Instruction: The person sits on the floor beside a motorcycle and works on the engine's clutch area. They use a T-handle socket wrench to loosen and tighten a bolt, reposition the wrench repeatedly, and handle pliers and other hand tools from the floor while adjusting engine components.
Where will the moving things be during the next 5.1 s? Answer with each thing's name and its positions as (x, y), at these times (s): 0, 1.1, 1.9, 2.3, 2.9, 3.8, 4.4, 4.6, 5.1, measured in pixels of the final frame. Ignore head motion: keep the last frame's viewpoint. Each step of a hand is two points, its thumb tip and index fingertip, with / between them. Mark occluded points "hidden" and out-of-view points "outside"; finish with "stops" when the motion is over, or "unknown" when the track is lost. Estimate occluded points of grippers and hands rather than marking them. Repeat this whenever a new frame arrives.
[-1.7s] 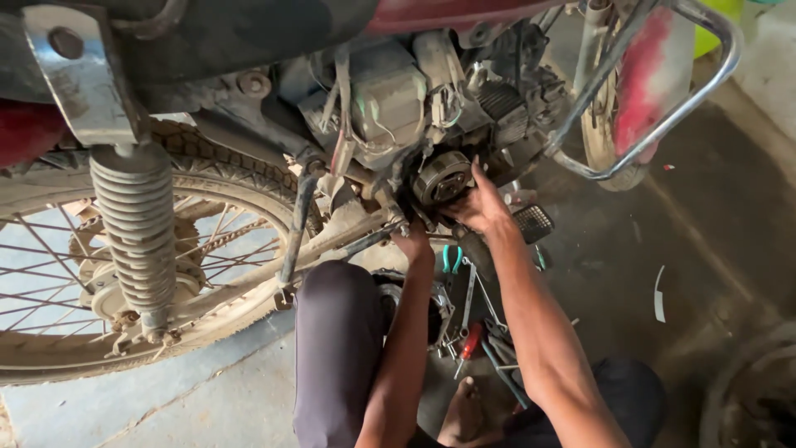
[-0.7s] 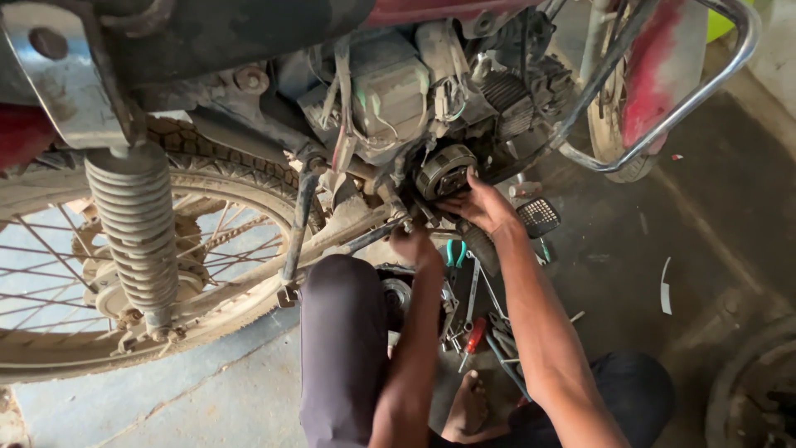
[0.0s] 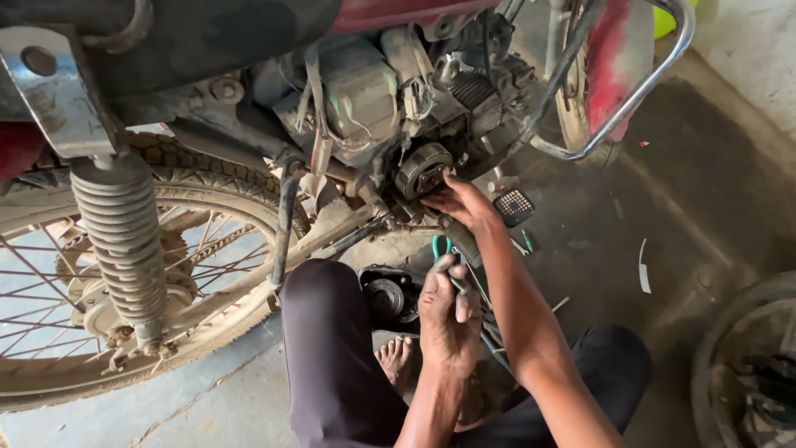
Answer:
small oily plastic container: hidden hidden (460, 185) (487, 234) (467, 311) (389, 299) (384, 299) stops
small dark metal engine part: (456, 279) (450, 303) hidden hidden hidden hidden hidden hidden hidden
left hand: (439, 278)/(449, 260) (455, 288)/(464, 288) (441, 293)/(445, 304) (425, 294)/(433, 298) (465, 297)/(466, 296) (462, 301)/(459, 297) (468, 301)/(463, 299) (468, 303)/(463, 301) (467, 308)/(466, 306)
right hand: (447, 169)/(431, 171) (446, 188)/(441, 184) (465, 183)/(466, 177) (498, 216)/(501, 209) (475, 295)/(476, 294) (402, 306)/(402, 295) (396, 299)/(397, 293) (385, 306)/(392, 295) (474, 283)/(479, 286)

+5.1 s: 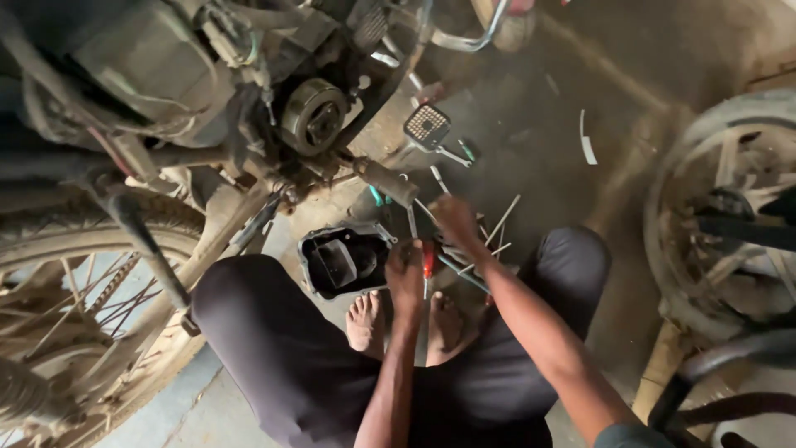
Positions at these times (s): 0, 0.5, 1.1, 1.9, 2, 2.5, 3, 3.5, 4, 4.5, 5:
T-handle socket wrench: (450, 202) (450, 202) (535, 163) (415, 197) (415, 198) (416, 198) (410, 199) (407, 203) (406, 207) (394, 206) (416, 215)
left hand: (416, 243)/(417, 240) (424, 239)/(425, 240) (430, 242)/(432, 242) (397, 172)/(399, 169) (396, 170)/(399, 166) (401, 171)/(399, 168) (416, 189)/(413, 178) (440, 205)/(465, 212) (441, 212)/(427, 215) (535, 232)/(516, 241) (396, 208)/(420, 213)
right hand: (429, 208)/(436, 209) (465, 242)/(482, 225) (572, 161)/(529, 176) (466, 215)/(461, 235) (466, 217)/(461, 234) (469, 217)/(447, 224) (459, 224)/(468, 245) (459, 227)/(451, 226) (458, 234)/(457, 233) (451, 238)/(468, 236) (467, 230)/(470, 228)

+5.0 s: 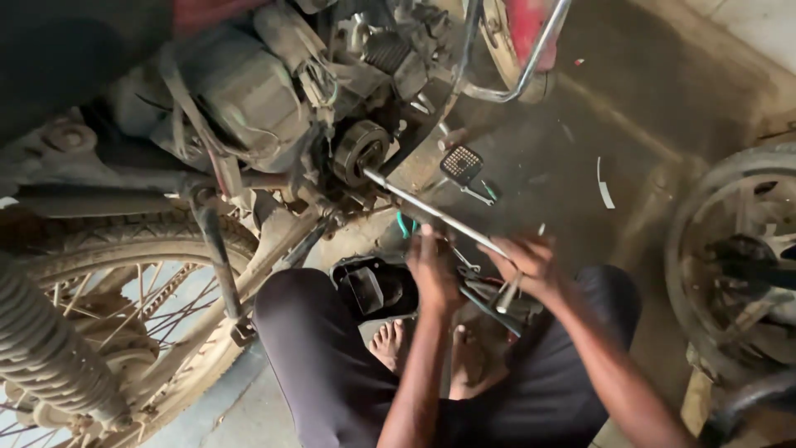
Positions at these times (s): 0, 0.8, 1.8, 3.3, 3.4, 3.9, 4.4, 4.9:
T-handle socket wrench: (450, 221) (456, 216) (451, 236) (442, 218) (433, 225) (450, 200) (452, 195) (443, 197)
left hand: (423, 227)/(443, 234) (443, 208)/(442, 197) (434, 230)/(433, 221) (468, 277)/(485, 283) (449, 267)/(467, 269) (455, 205)/(422, 181) (458, 202)/(423, 177) (452, 212)/(448, 199)
right hand: (488, 245)/(491, 243) (487, 239)/(477, 249) (478, 260)/(482, 257) (471, 253)/(472, 243) (476, 257)/(475, 242) (481, 234)/(484, 249) (489, 222)/(496, 234) (490, 239)/(492, 238)

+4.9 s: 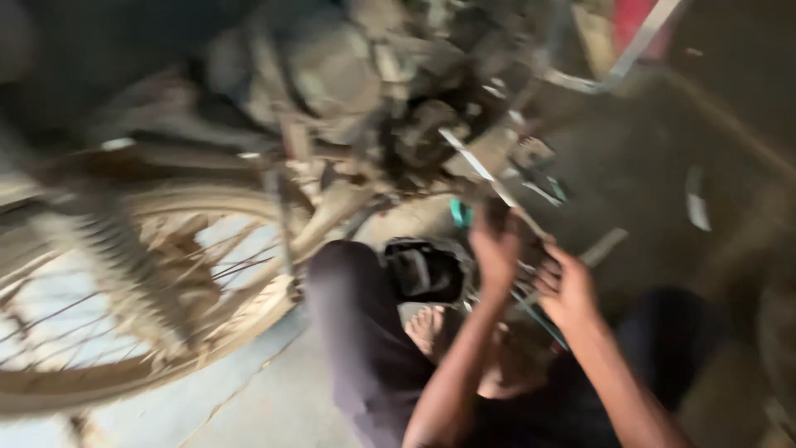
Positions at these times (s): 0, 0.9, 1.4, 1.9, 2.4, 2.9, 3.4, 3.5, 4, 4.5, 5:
T-handle socket wrench: (505, 195) (507, 188) (496, 190) (496, 184) (491, 191) (490, 188) (492, 194) (491, 194) (487, 206) (481, 215) (482, 217)
left hand: (514, 214)/(511, 200) (619, 240)/(623, 240) (509, 196)/(517, 200) (499, 174)/(513, 188) (492, 176)/(499, 187) (490, 167)/(501, 180) (491, 168)/(501, 176) (490, 168)/(499, 175) (485, 186)/(492, 187) (474, 194)/(479, 196) (482, 191)/(485, 201)
right hand: (551, 247)/(553, 247) (556, 242)/(555, 226) (548, 236)/(542, 230) (588, 241)/(589, 229) (556, 252)/(549, 229) (559, 257)/(562, 242) (578, 263)/(579, 251) (559, 260)/(561, 241) (545, 272)/(536, 263) (537, 275)/(535, 258) (527, 280)/(523, 274)

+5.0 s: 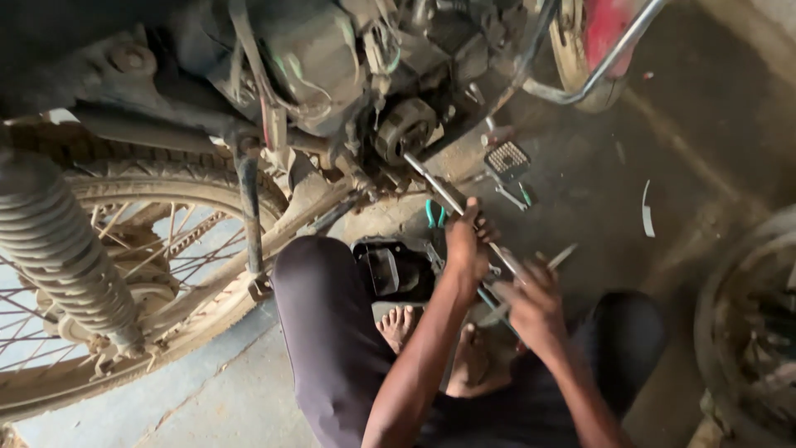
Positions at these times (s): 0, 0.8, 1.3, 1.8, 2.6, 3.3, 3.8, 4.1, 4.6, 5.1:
T-handle socket wrench: (473, 224) (477, 232) (476, 226) (497, 219) (486, 209) (489, 203) (484, 206) (486, 205) (481, 209) (478, 204)
left hand: (473, 199)/(475, 209) (479, 192)/(483, 199) (479, 196)/(489, 200) (506, 194)/(516, 199) (508, 192)/(520, 198) (503, 178)/(514, 190) (500, 178)/(511, 189) (501, 173)/(514, 184) (501, 178)/(517, 191) (484, 173)/(512, 191)
right hand: (514, 285)/(511, 279) (617, 290)/(617, 286) (549, 308)/(550, 301) (542, 300)/(545, 269) (539, 265)/(533, 241) (519, 317)/(513, 293) (543, 293)/(535, 286) (547, 301)/(539, 289) (543, 280)/(535, 274) (534, 264)/(542, 242)

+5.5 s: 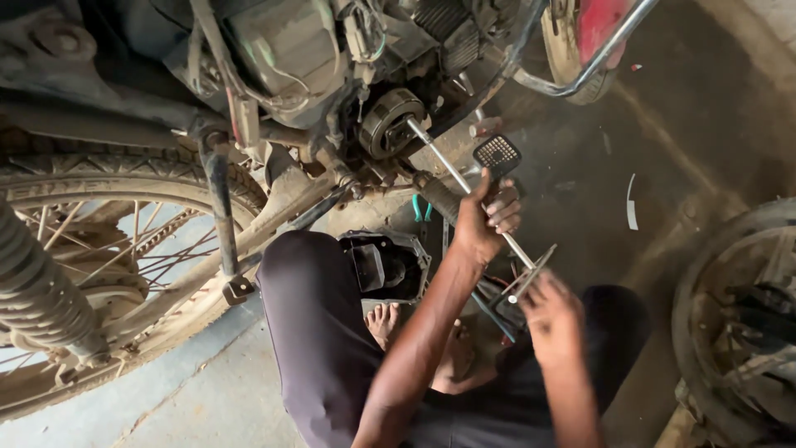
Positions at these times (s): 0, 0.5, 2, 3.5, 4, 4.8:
right hand: (549, 278)/(551, 268) (527, 282)/(524, 267) (540, 280)/(531, 262) (545, 271)/(537, 267) (555, 295)/(575, 270) (528, 267)/(519, 248)

